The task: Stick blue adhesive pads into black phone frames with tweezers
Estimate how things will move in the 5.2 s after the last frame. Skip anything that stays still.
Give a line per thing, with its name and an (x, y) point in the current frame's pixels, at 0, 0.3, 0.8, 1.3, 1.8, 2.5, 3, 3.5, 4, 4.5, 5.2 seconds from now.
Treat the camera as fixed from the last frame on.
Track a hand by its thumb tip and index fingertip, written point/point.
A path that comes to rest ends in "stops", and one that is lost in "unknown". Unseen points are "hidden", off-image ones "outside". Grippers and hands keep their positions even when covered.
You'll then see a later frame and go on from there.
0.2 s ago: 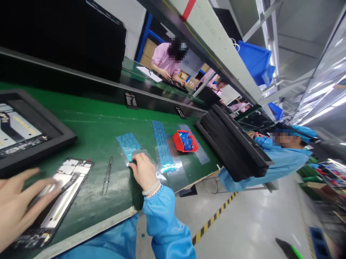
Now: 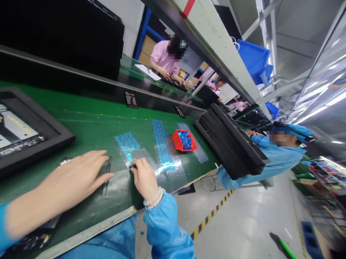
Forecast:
black phone frame: (48, 219) (48, 219) (48, 219) (48, 219) (48, 219) (62, 201) (53, 224) (60, 222) (61, 223) stops
blue adhesive pad: hidden hidden hidden (145, 180) (82, 190) (83, 188) (84, 187) (66, 194) stops
clear sheet of blue pads: (135, 158) (134, 157) (132, 160) (133, 165) (134, 168) stops
left hand: (118, 172)/(113, 156) (133, 163)/(128, 149) (131, 160)/(127, 155) (128, 176)/(132, 164) (77, 191)/(80, 187) (67, 197)/(62, 174) (63, 192)/(67, 178) (62, 195)/(70, 173) (62, 196)/(68, 174) (62, 197)/(67, 175) (63, 194)/(69, 188)
right hand: (133, 170)/(130, 167) (138, 180)/(135, 176) (125, 157)/(123, 159) (149, 178)/(143, 181) (89, 200)/(88, 196) (74, 205)/(91, 173) (84, 193)/(86, 194) (73, 194)/(69, 200) (72, 195)/(69, 202) (72, 195)/(70, 203) (70, 199)/(67, 203)

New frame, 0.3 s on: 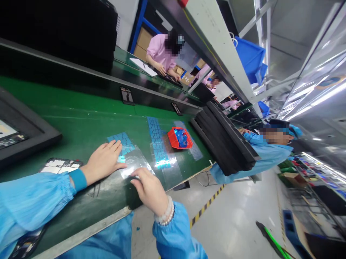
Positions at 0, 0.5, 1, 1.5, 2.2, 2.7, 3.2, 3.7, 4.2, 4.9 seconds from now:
black phone frame: (46, 198) (46, 198) (46, 198) (46, 198) (48, 206) (35, 233) (43, 230) (44, 231) stops
blue adhesive pad: hidden hidden (140, 180) (69, 195) (71, 192) (72, 190) (51, 198) (50, 199) stops
clear sheet of blue pads: (129, 156) (126, 159) (127, 164) (128, 168) stops
left hand: (127, 162)/(122, 147) (125, 159)/(122, 154) (122, 177)/(126, 163) (64, 195)/(68, 191) (53, 201)/(49, 176) (48, 197)/(53, 180) (46, 201)/(57, 175) (47, 201)/(55, 176) (47, 202)/(54, 178) (48, 200)/(56, 191)
right hand: (133, 179)/(130, 176) (119, 156)/(116, 159) (143, 178)/(137, 182) (77, 205)/(77, 200) (62, 209)/(81, 174) (73, 197)/(75, 197) (60, 199)/(56, 205) (58, 199)/(55, 207) (59, 200)/(56, 208) (57, 204)/(53, 208)

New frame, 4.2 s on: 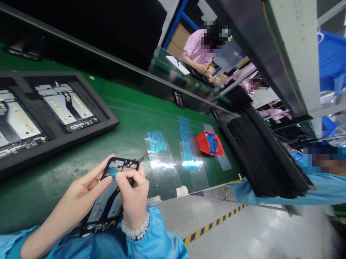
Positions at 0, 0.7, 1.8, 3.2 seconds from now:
black phone frame: (110, 195) (111, 196) (117, 196) (106, 205)
left hand: (112, 174)/(110, 155) (115, 172)/(113, 167) (112, 180)/(113, 166) (115, 180)/(114, 155)
right hand: (118, 174)/(116, 180) (118, 177)/(116, 180) (120, 177)/(131, 163) (119, 176)/(113, 175)

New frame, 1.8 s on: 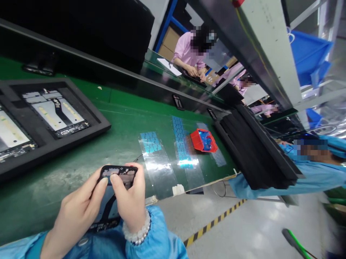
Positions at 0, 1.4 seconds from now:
black phone frame: (111, 198) (99, 207)
left hand: (105, 182)/(107, 169) (108, 182)/(107, 159)
right hand: (113, 178)/(124, 165) (112, 178)/(105, 177)

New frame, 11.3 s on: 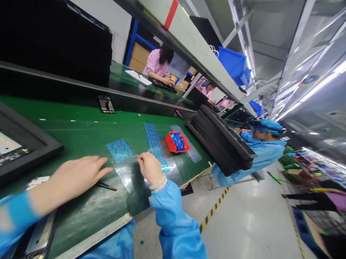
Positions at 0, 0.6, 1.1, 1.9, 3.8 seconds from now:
black phone frame: (37, 223) (37, 223) (37, 223) (37, 223) (15, 255)
blue adhesive pad: hidden hidden hidden (134, 160) (65, 205)
clear sheet of blue pads: (128, 166) (128, 166) (129, 168) (132, 178) (119, 174)
right hand: (140, 161)/(137, 162) (134, 155)/(132, 150) (135, 154)/(132, 149) (139, 157)/(135, 159) (75, 203)/(73, 207)

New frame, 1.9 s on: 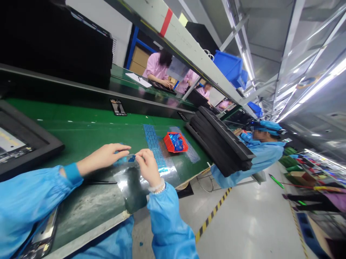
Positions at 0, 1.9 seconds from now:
black phone frame: (43, 229) (20, 241)
blue adhesive pad: (132, 158) (65, 199)
clear sheet of blue pads: (130, 176) (117, 171)
left hand: (130, 155)/(130, 151) (44, 206)/(49, 193)
right hand: (137, 155)/(133, 158) (75, 198)/(73, 202)

